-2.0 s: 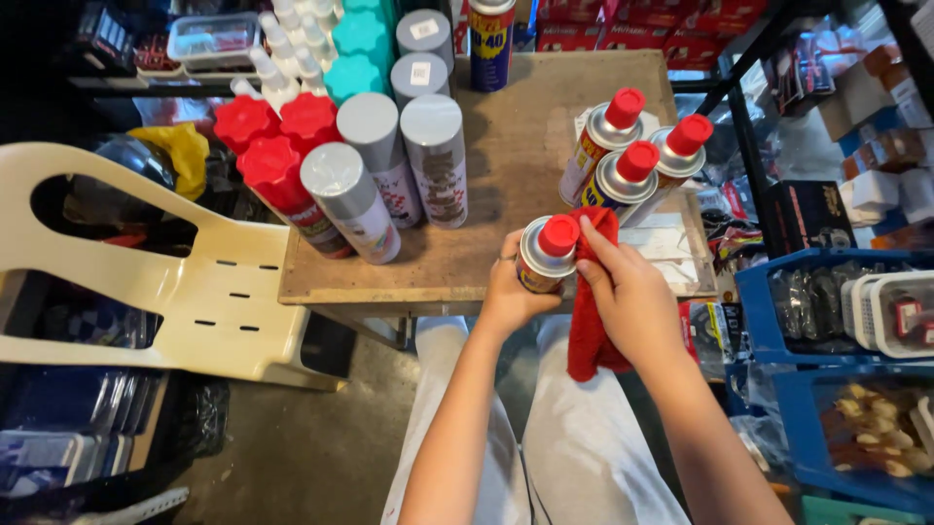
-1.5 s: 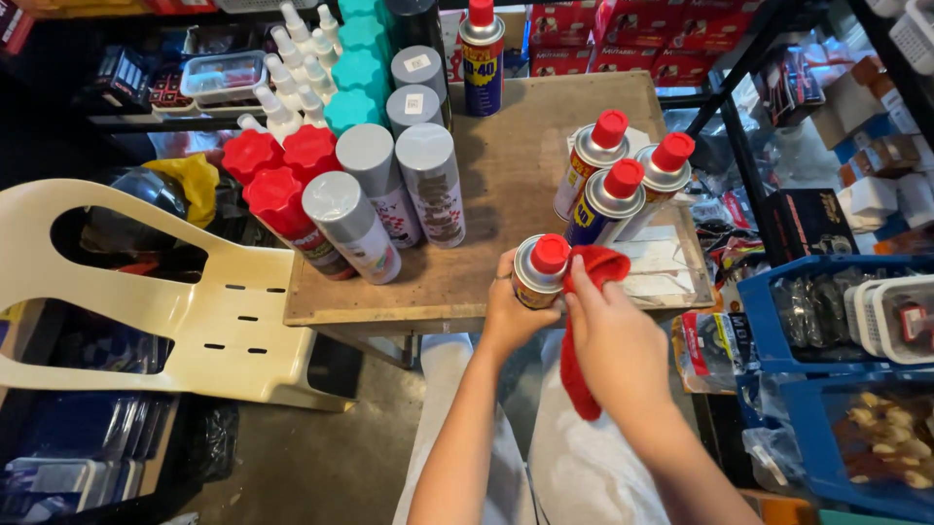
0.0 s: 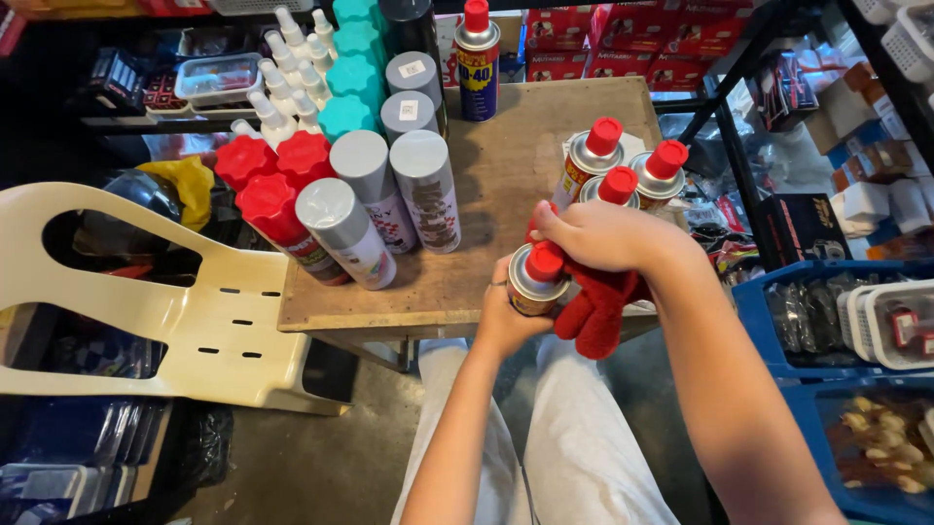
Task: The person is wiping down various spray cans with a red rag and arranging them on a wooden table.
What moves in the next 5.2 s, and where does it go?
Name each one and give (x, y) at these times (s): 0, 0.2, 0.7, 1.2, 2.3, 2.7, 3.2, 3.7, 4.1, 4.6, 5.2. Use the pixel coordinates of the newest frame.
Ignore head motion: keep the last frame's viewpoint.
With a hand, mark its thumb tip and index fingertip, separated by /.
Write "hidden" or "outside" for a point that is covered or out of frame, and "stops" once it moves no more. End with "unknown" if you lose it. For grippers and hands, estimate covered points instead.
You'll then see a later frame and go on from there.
red rag: (595, 299) (591, 311) (597, 254) (574, 270) (558, 287) (589, 312) (563, 298) (579, 262) (573, 236) (557, 257) (643, 290)
left hand: (558, 320)/(532, 254) (557, 323)/(530, 262) (556, 317)/(525, 262) (531, 307)/(496, 255) (554, 314)/(528, 252) (552, 316)/(529, 256) (548, 316)/(526, 255) (546, 324)/(520, 268) (554, 309)/(526, 263) (527, 286)/(532, 305) (561, 314)/(537, 253)
right hand: (528, 206)/(548, 256) (476, 224)/(540, 243) (508, 230)/(523, 233) (489, 250)/(498, 233) (547, 304)/(565, 296) (609, 280)/(610, 265) (563, 252)/(555, 247) (516, 250)/(508, 247) (474, 244)/(482, 239) (496, 304)/(494, 304) (681, 295)/(669, 282)

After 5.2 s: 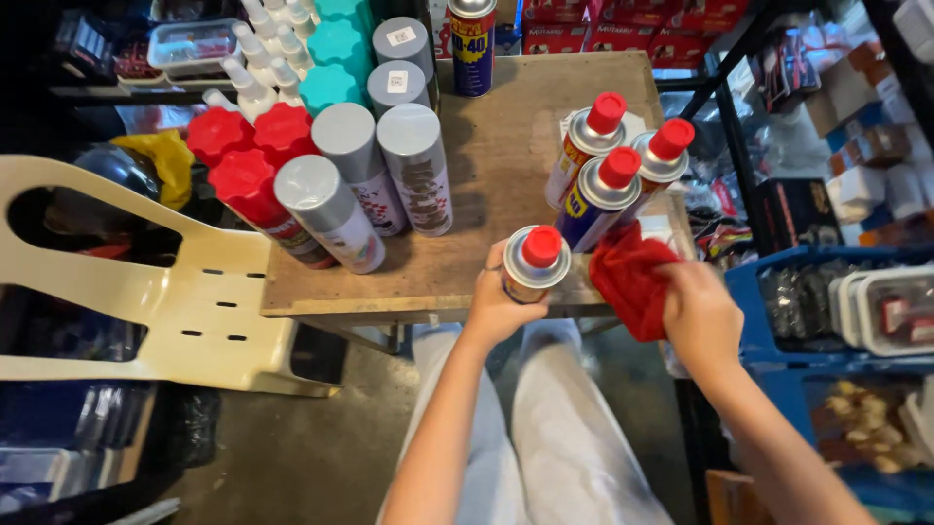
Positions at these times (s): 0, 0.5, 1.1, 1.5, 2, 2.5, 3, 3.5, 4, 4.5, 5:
red rag: (633, 277) (644, 259) (643, 259) (645, 259) (644, 259) (643, 257) (644, 257) (657, 260) (654, 261) (648, 271) (568, 288)
WD-40 can with red cap: (533, 267) (538, 200) (564, 168) stops
WD-40 can with red cap: (471, 45) (471, 45) (471, 45) (467, 42) (464, 38) (483, 74) (489, 115) (499, 152) (515, 191) (528, 242) (533, 242)
left hand: (548, 304)/(524, 241) (571, 229)/(504, 183) (506, 162)/(529, 147) (510, 66)/(461, 30) (499, 49)/(451, 43) (514, 92)/(466, 69) (518, 139)/(467, 112) (526, 187)/(471, 159) (539, 227)/(482, 200) (543, 290)/(495, 237) (537, 294)/(503, 241)
right hand: (672, 282)/(660, 269) (688, 252)/(694, 239) (689, 251)/(692, 236) (692, 248)/(696, 233) (692, 250)/(696, 235) (691, 250)/(695, 236) (693, 252)/(696, 240) (702, 252)/(705, 240) (700, 257)/(703, 244) (687, 259)/(695, 245) (573, 241)/(562, 222)

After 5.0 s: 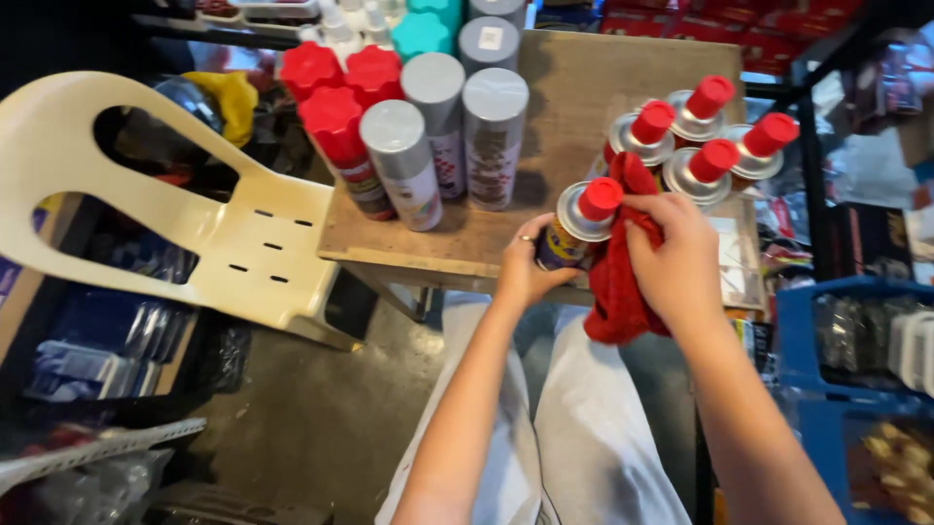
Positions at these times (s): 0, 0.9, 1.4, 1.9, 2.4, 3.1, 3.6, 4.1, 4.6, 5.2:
red rag: (620, 270) (620, 279) (631, 284) (625, 286) (575, 302) (596, 295) (643, 287) (665, 289) (645, 322) (617, 228)
WD-40 can with red cap: (578, 226) (583, 226) (599, 219) (613, 220) (599, 214) (600, 218) (597, 225) (604, 230) (601, 229) (585, 224)
left hand: (578, 275)/(555, 216) (585, 273)/(562, 219) (601, 268)/(559, 192) (619, 241)/(582, 183) (604, 232)/(564, 180) (603, 237)/(566, 181) (614, 258)/(568, 173) (609, 267)/(577, 168) (616, 266)/(560, 168) (603, 250)/(543, 175)
right hand: (634, 223)/(628, 202) (624, 241)/(620, 216) (636, 238)/(627, 221) (627, 247)/(633, 214) (570, 281)/(604, 235) (600, 267)/(624, 221) (630, 243)/(615, 207) (630, 247)/(605, 203) (630, 266)/(634, 214) (633, 217)/(639, 181)

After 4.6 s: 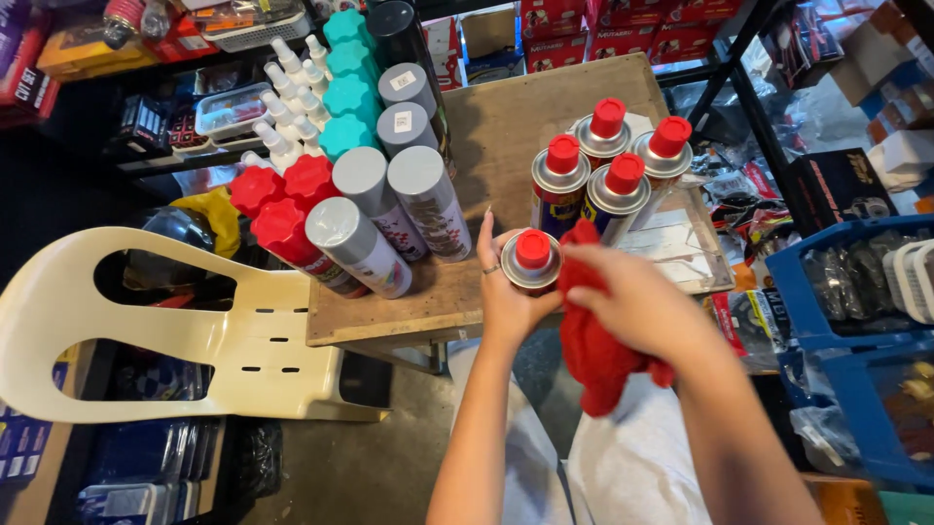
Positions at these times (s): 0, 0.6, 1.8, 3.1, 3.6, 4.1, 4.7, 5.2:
red rag: (598, 335) (552, 255) (551, 308) (575, 288) (576, 286) (573, 291) (593, 270) (714, 247)
WD-40 can with red cap: (530, 264) (525, 259) (527, 263) (525, 259) (524, 263) (529, 265) (566, 290) (555, 280)
left hand: (563, 288)/(488, 215) (553, 275)/(482, 222) (560, 276)/(496, 224) (563, 284)/(492, 217) (558, 281)/(478, 244) (561, 280)/(508, 255) (570, 335)/(565, 302) (563, 313)/(548, 254)
right hand: (569, 288)/(562, 239) (562, 242)/(558, 209) (552, 274)/(554, 228) (554, 239)/(542, 206) (556, 239)/(544, 208) (557, 240)/(547, 216) (542, 256)/(521, 233) (726, 232)/(751, 205)

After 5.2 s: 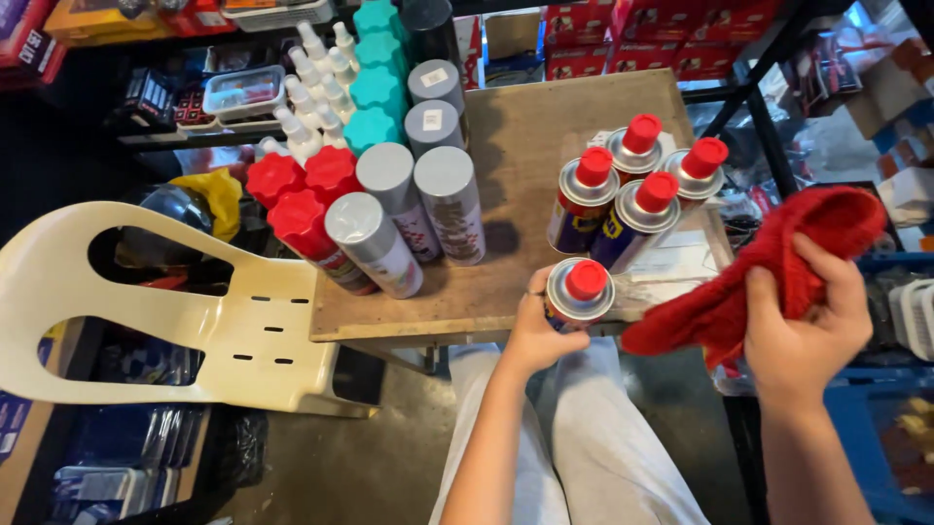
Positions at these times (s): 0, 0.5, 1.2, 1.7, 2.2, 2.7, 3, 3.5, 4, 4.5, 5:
red rag: (752, 277) (720, 288) (659, 337) (650, 339) (659, 321) (655, 335) (642, 322) (593, 315) (599, 331) (605, 332) (638, 316)
right hand: (765, 263)/(795, 238) (722, 268)/(764, 241) (660, 304)/(679, 278) (657, 308)/(667, 289) (656, 308)/(667, 292) (650, 311)/(664, 291) (642, 283)/(661, 250) (609, 260)/(590, 244) (613, 264)/(599, 247) (608, 287)/(605, 268) (593, 266)/(576, 254)

